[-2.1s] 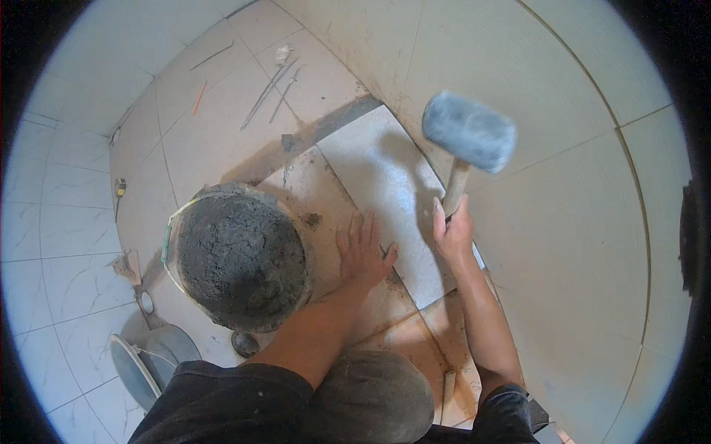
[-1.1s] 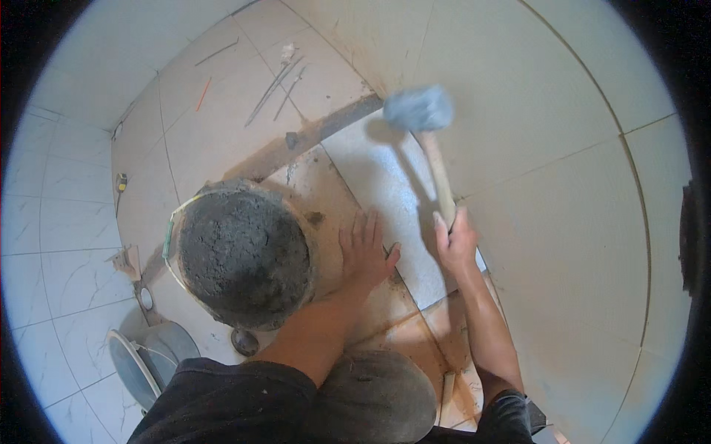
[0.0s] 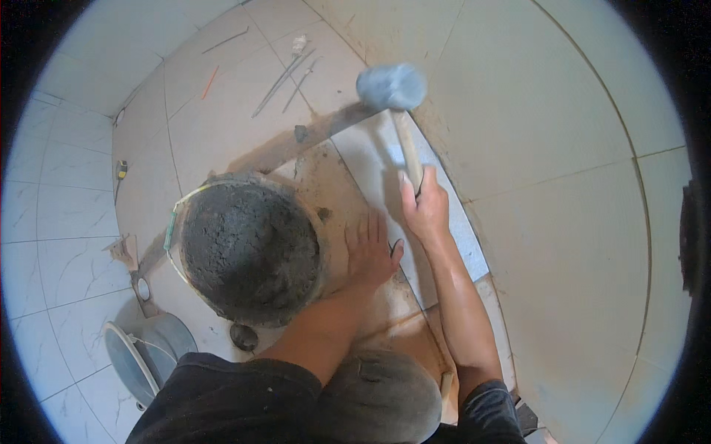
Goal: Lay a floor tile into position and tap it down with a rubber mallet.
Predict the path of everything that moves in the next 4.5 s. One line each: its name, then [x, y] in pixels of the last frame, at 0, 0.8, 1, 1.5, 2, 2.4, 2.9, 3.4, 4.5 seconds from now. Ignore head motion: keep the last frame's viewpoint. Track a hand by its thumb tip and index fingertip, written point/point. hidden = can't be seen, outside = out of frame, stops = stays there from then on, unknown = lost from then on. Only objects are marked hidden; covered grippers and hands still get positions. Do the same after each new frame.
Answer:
grey rubber mallet with wooden handle: [392, 90] [437, 86] [448, 121] [433, 115] [454, 87] [458, 85] [438, 121] [415, 104] [378, 113]
right hand: [402, 185]/[415, 178] [429, 182]/[439, 181] [441, 185]/[451, 185] [441, 193]/[452, 193] [446, 183]/[456, 188] [442, 181]/[452, 180] [437, 196]/[448, 195] [436, 196]/[448, 195] [416, 199]/[430, 195]

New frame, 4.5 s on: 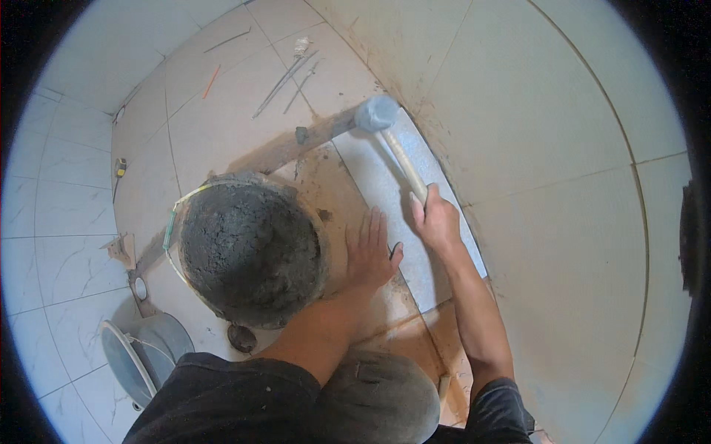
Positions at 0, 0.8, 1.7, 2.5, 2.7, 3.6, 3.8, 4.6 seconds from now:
grey rubber mallet with wooden handle: [378, 115] [411, 73] [450, 217] [477, 209] [473, 216] [485, 295] [480, 265] [496, 268]
left hand: [399, 250]/[380, 217] [400, 247]/[382, 215] [397, 247]/[381, 215] [397, 245]/[379, 214] [393, 243]/[377, 211] [393, 241]/[376, 211] stops
right hand: [414, 203]/[428, 198] [442, 188]/[452, 184] [452, 273]/[460, 271] [457, 269]/[467, 267] [456, 291]/[467, 288] [454, 334]/[464, 331] [459, 330]/[470, 327] [459, 334]/[470, 327]

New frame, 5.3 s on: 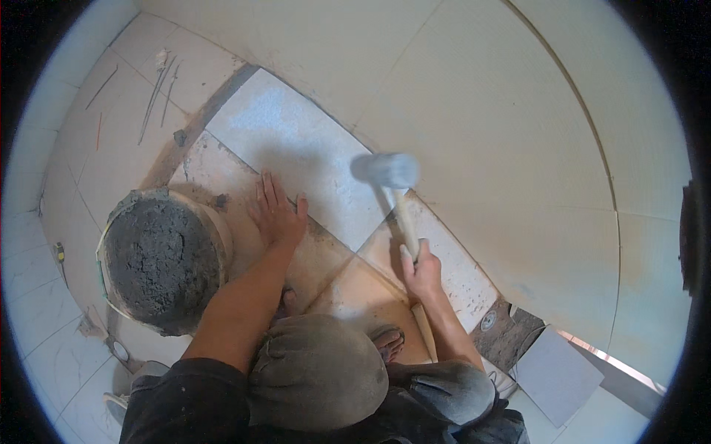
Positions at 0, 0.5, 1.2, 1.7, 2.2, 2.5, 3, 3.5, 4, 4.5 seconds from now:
grey rubber mallet with wooden handle: [393, 173] [437, 157] [391, 155] [467, 187] [402, 198] [428, 228] [348, 182] hidden [331, 36] [325, 68]
right hand: [403, 249]/[412, 246] [405, 240]/[415, 234] [400, 243]/[408, 237] [407, 240]/[415, 236] [399, 251]/[410, 242] [388, 259]/[398, 245] [387, 247]/[395, 238] [310, 59]/[322, 38] [288, 133]/[298, 124] [296, 143]/[308, 131]

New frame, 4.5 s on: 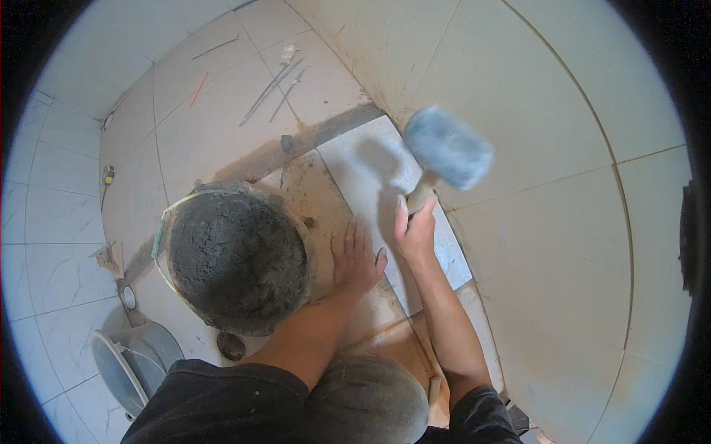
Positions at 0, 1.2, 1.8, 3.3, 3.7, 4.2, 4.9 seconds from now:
grey rubber mallet with wooden handle: [448, 150] [447, 134] [388, 141] [426, 168] [404, 152] [380, 138] [391, 141]
right hand: [399, 206]/[412, 198] [397, 205]/[411, 197] [406, 225]/[419, 220] [427, 232]/[440, 228] [419, 231]/[430, 227] [408, 223]/[420, 215] [402, 220]/[413, 214]

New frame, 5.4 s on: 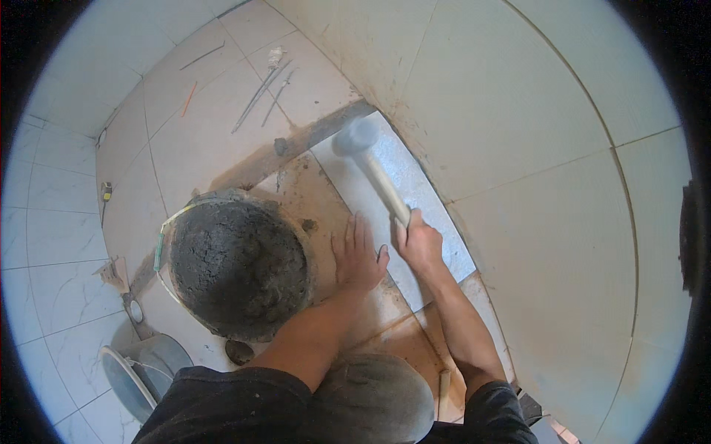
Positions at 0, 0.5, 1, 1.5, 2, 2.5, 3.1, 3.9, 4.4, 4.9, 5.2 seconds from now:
grey rubber mallet with wooden handle: [357, 139] [359, 94] [377, 89] [364, 128] [341, 136] [344, 96] [377, 118] [376, 120] [346, 147] [461, 94] [413, 99]
right hand: [397, 220]/[409, 215] [396, 212]/[409, 205] [395, 204]/[406, 191] [394, 212]/[406, 204] [396, 213]/[406, 204] [402, 205]/[412, 192] [391, 204]/[405, 203] [393, 210]/[406, 204] [398, 217]/[410, 207] [411, 174]/[425, 162] [411, 189]/[421, 187]

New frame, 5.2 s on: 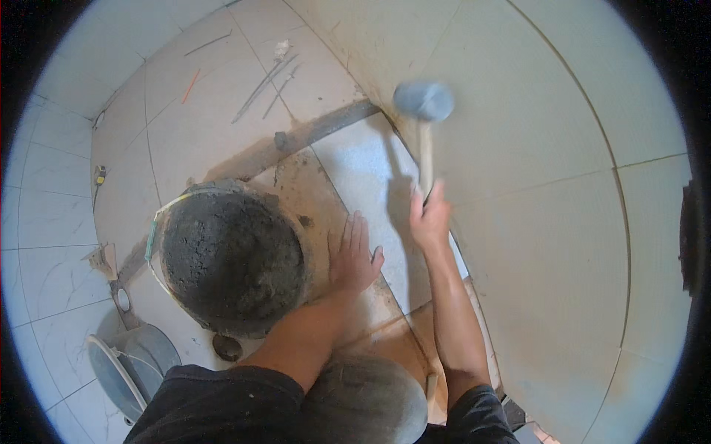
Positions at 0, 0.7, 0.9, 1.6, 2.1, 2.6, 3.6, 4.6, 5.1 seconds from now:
grey rubber mallet with wooden handle: [423, 103] [448, 148] [413, 116] [399, 151] [424, 142] [477, 130] [441, 187] [510, 261] [469, 260]
right hand: [413, 192]/[423, 191] [421, 196]/[432, 192] [411, 206]/[422, 202] [420, 213]/[431, 212] [422, 218]/[433, 217] [429, 215]/[441, 216] [443, 250]/[452, 247] [450, 287]/[457, 284] [439, 306]/[446, 303]

